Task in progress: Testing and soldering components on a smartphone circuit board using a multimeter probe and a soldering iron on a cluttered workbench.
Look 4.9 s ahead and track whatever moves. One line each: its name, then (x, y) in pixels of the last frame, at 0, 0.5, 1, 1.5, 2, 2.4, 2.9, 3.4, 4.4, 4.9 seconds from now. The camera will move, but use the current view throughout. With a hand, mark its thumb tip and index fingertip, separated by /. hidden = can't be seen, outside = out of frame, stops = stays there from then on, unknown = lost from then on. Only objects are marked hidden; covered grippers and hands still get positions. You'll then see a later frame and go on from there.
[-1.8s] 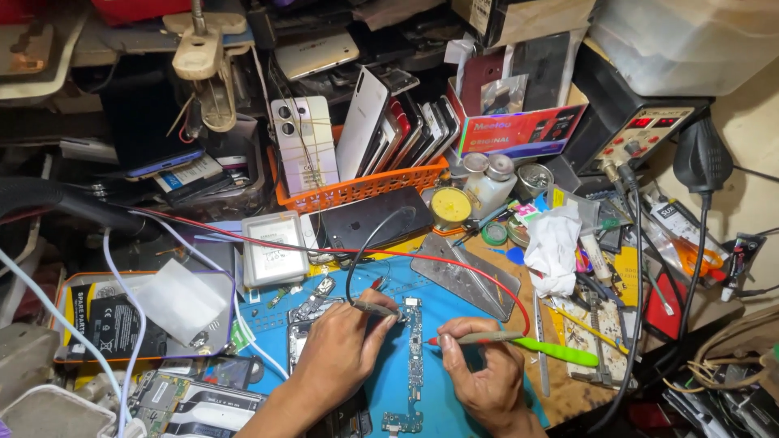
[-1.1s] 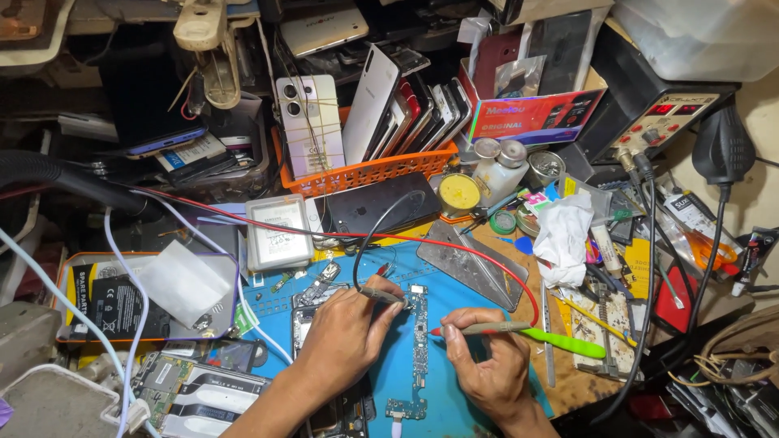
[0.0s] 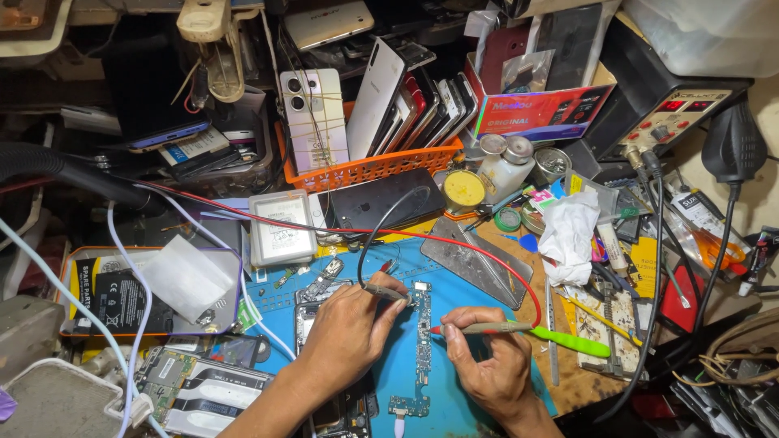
right hand: (450, 329)/(457, 323) (452, 328)/(459, 323) (450, 330)/(457, 324) (451, 328)/(457, 324) (451, 328)/(458, 324) (452, 330)/(459, 327) (452, 331)/(457, 327) (461, 324)/(462, 321) (459, 317)/(461, 304) (453, 316)/(454, 305)

